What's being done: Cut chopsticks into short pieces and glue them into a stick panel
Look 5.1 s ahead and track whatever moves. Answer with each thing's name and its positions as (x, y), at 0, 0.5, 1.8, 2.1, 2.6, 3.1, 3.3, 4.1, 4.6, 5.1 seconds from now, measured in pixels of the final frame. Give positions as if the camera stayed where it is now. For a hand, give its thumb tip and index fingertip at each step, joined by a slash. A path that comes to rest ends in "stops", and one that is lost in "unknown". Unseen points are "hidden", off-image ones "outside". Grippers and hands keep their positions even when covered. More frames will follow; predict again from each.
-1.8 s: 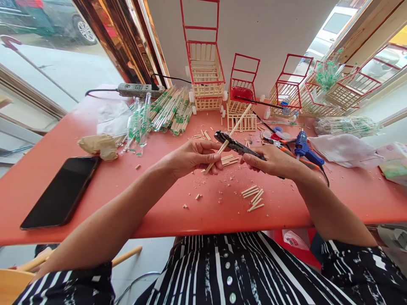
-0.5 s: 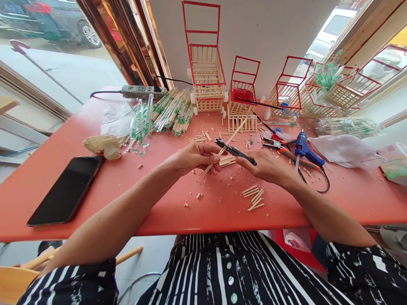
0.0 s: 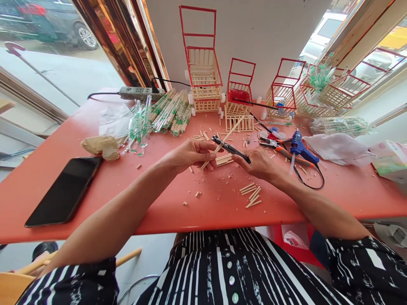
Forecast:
black cutting shears: (233, 150) (233, 150) (232, 145) (243, 140) (249, 142) (238, 141) (236, 144) (238, 147) (240, 145) (245, 144)
long wooden chopstick: (223, 141) (223, 142) (221, 139) (233, 132) (240, 130) (230, 130) (227, 134) (231, 134) (233, 132) (238, 128)
left hand: (221, 159)/(224, 153) (223, 160)/(224, 153) (223, 154)/(219, 151) (232, 146)/(228, 145) (238, 142)/(234, 143) (225, 146)/(224, 145) (224, 148)/(222, 148) (228, 150)/(222, 152) (228, 149)/(223, 152) (231, 146)/(228, 148)
right hand: (230, 156)/(244, 165) (230, 156)/(244, 165) (229, 150)/(245, 164) (240, 144)/(245, 162) (246, 153)/(251, 163) (233, 152)/(248, 161) (234, 153)/(246, 161) (237, 156)/(247, 163) (239, 157)/(251, 161) (242, 156)/(251, 156)

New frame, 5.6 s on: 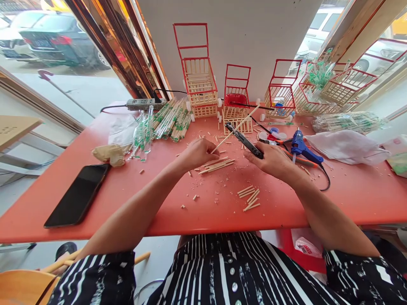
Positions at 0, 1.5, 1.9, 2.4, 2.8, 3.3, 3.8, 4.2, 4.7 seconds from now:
black cutting shears: (245, 142) (246, 144) (247, 145) (247, 145) (245, 145) (252, 141) (361, 139) (371, 170) (357, 170)
long wooden chopstick: (235, 129) (247, 121) (247, 121) (247, 119) (245, 120) (232, 92) hidden hidden hidden
left hand: (216, 157)/(216, 159) (229, 135)/(226, 143) (226, 137)/(227, 146) (228, 138)/(228, 147) (234, 137)/(228, 147) (219, 117)/(212, 128) (166, 132)/(162, 137) (166, 136)/(158, 142) (177, 137)/(177, 137)
right hand: (243, 153)/(253, 157) (243, 159)/(253, 163) (243, 159)/(250, 162) (243, 158)/(248, 159) (243, 158)/(248, 160) (247, 155)/(252, 158) (339, 152)/(354, 160) (347, 173)/(368, 180) (347, 172)/(381, 179)

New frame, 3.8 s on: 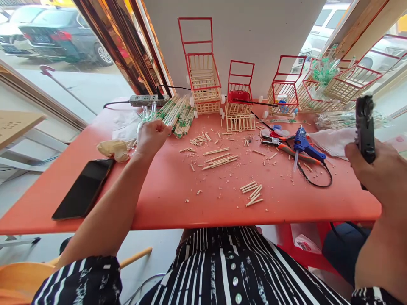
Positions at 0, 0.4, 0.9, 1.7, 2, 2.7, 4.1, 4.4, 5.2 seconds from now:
black cutting shears: (366, 136) (373, 167) (359, 167) (371, 172) (369, 170) (374, 177) stops
left hand: (170, 128)/(166, 133) (169, 132)/(162, 137) (180, 133)/(180, 134) (214, 158)/(214, 160) (218, 163)/(216, 162) (215, 165)/(215, 165) (223, 153)/(218, 152) (222, 151)/(214, 156) (234, 158)/(220, 161)
right hand: (342, 149)/(357, 157) (349, 171)/(370, 177) (349, 169)/(382, 176) (359, 170)/(396, 179) (355, 171)/(394, 175) (304, 144)/(311, 131) (228, 160)/(228, 163) (225, 163)/(230, 174) (225, 168)/(231, 176)

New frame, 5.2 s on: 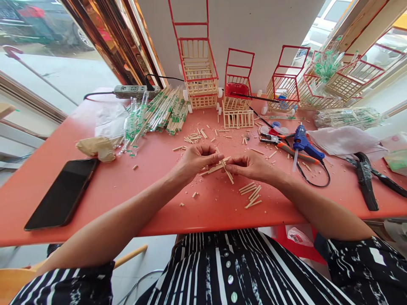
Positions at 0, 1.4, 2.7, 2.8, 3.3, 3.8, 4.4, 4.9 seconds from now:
ladder-like stick panel: (238, 120) (239, 120) (231, 146) (233, 145) (233, 145) (234, 148) (238, 154) (239, 155)
bunch of cut chopstick pieces: (213, 168) (213, 168) (213, 168) (213, 168) (219, 166) (224, 174) (224, 189) (218, 186)
short wooden stick: hidden (244, 141) (247, 132) (242, 132) (249, 125) hidden hidden hidden
short wooden stick: (228, 173) (194, 171) stops
left hand: (232, 159)/(217, 161) (223, 122)/(222, 124) (217, 150)/(210, 156) (214, 150)/(211, 151) (222, 159)/(216, 158) (219, 173)/(221, 178) (223, 189)/(219, 191) (214, 144)/(216, 146)
right hand: (223, 170)/(230, 177) (238, 146)/(241, 148) (239, 130)/(241, 137) (235, 123)/(238, 135) (247, 121)/(245, 131) (234, 151)/(232, 139) (233, 148)/(236, 145) (233, 149)/(235, 147)

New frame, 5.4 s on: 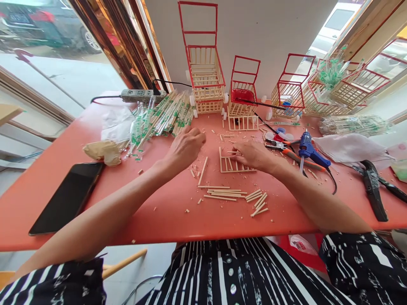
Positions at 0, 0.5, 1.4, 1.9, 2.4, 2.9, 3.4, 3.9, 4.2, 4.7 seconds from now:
short wooden stick: hidden hidden hidden hidden hidden hidden hidden (243, 146) (245, 150) (252, 147)
left hand: (203, 143)/(205, 148) (205, 163)/(201, 167) (208, 164)/(211, 164) (197, 153)/(200, 150) (204, 156)/(208, 156) (225, 165)/(226, 167) (226, 166)/(227, 169) (227, 166)/(227, 169) (228, 166)/(228, 169) (221, 154)/(222, 158)
right hand: (233, 156)/(234, 153) (252, 158)/(252, 148) (248, 171)/(247, 153) (256, 145)/(264, 153) (249, 149)/(254, 156) (242, 152)/(241, 154) (240, 153)/(239, 153) (240, 154)/(246, 157) (239, 158)/(249, 160) (244, 153)/(260, 152)

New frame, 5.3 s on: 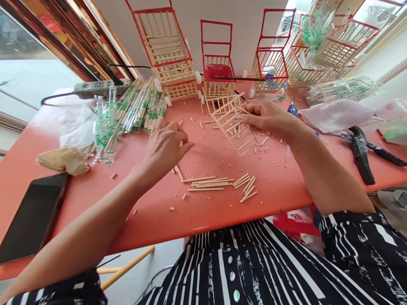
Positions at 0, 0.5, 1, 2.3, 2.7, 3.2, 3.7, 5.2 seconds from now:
ladder-like stick panel: (235, 129) (219, 131) (223, 127) (221, 142) (233, 115) (230, 156) (210, 118) (190, 137)
short wooden stick: (244, 110) (233, 114) (239, 110) (233, 125) (246, 99) (232, 136) (247, 104) (230, 132)
left hand: (192, 141)/(186, 146) (231, 167)/(239, 146) (217, 144)/(210, 151) (220, 156)/(215, 155) (186, 131)/(182, 117) (219, 150)/(215, 152) (198, 124)/(192, 130) (200, 117)/(197, 118)
right hand: (231, 116)/(250, 122) (217, 115)/(236, 127) (221, 111)/(240, 122) (220, 135)/(239, 137) (233, 101)/(248, 115) (221, 148)/(246, 142) (234, 103)/(241, 120) (227, 134)/(230, 140)

